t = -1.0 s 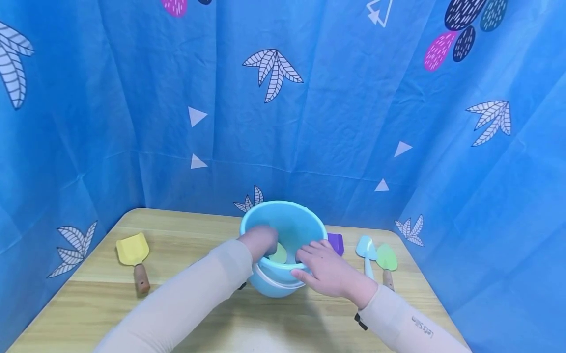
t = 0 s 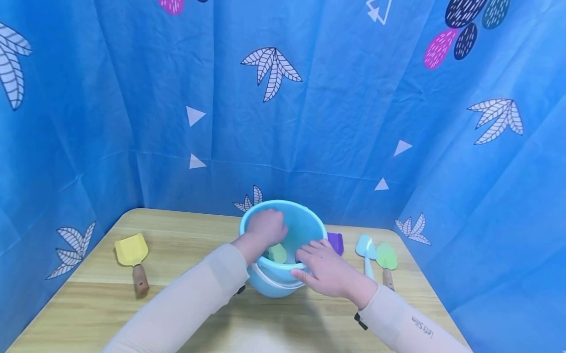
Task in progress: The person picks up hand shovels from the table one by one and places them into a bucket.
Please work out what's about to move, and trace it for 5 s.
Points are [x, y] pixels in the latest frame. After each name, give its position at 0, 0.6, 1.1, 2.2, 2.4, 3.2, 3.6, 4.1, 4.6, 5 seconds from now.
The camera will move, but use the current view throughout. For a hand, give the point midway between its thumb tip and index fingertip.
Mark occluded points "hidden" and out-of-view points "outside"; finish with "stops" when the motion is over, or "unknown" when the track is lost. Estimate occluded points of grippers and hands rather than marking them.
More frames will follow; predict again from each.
left hand: [279, 230] [278, 225] [271, 215] [226, 210] [215, 212] [176, 226] [164, 236] [148, 251] [140, 262] [136, 273]

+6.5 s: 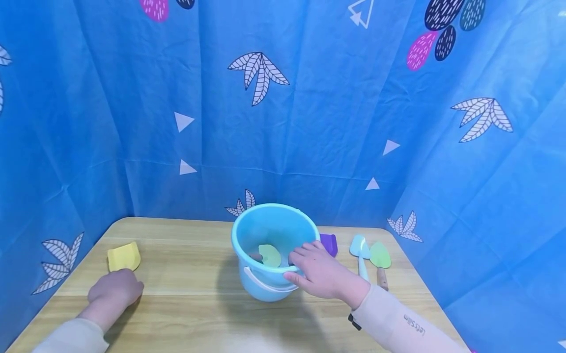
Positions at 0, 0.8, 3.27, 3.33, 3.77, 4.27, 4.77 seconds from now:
yellow shovel with wooden handle: [124, 265] [126, 265] [126, 260] [127, 259] [131, 255] [137, 250] [142, 245]
left hand: [129, 290] [124, 289] [113, 274] [113, 274] unknown

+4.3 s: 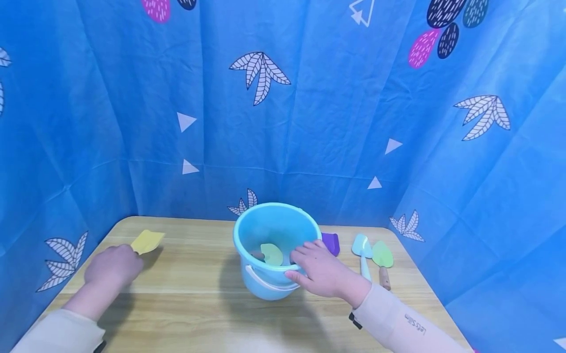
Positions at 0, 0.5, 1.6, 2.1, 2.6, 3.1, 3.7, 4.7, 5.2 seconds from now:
yellow shovel with wooden handle: [139, 248] [144, 243] [163, 232] [173, 226] [183, 223] [192, 219] [203, 216] [231, 214] [240, 217]
left hand: [127, 265] [130, 258] [151, 247] [161, 241] [172, 237] [182, 232] [190, 226] [217, 222] [228, 228]

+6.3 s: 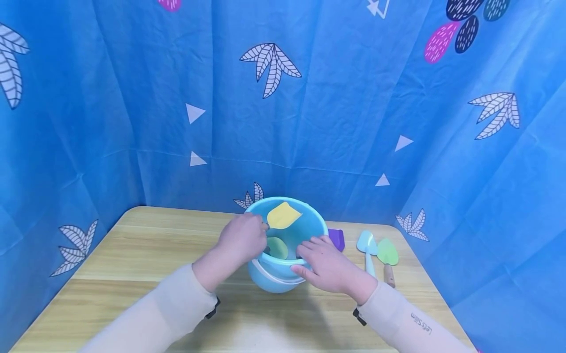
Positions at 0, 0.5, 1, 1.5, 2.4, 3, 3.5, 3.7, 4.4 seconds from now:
yellow shovel with wooden handle: [271, 223] [275, 225] [279, 227] [281, 231] [283, 239] [285, 241] [286, 242] [285, 244] [285, 247]
left hand: [258, 237] [262, 240] [265, 243] [268, 244] [271, 246] stops

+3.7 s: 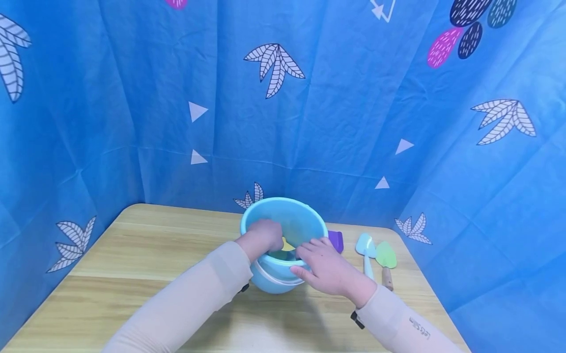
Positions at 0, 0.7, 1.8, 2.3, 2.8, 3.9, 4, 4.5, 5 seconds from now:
left hand: [272, 248] [271, 250] [271, 252] [274, 254] [275, 255] [277, 249] [278, 248] [282, 236] [278, 232]

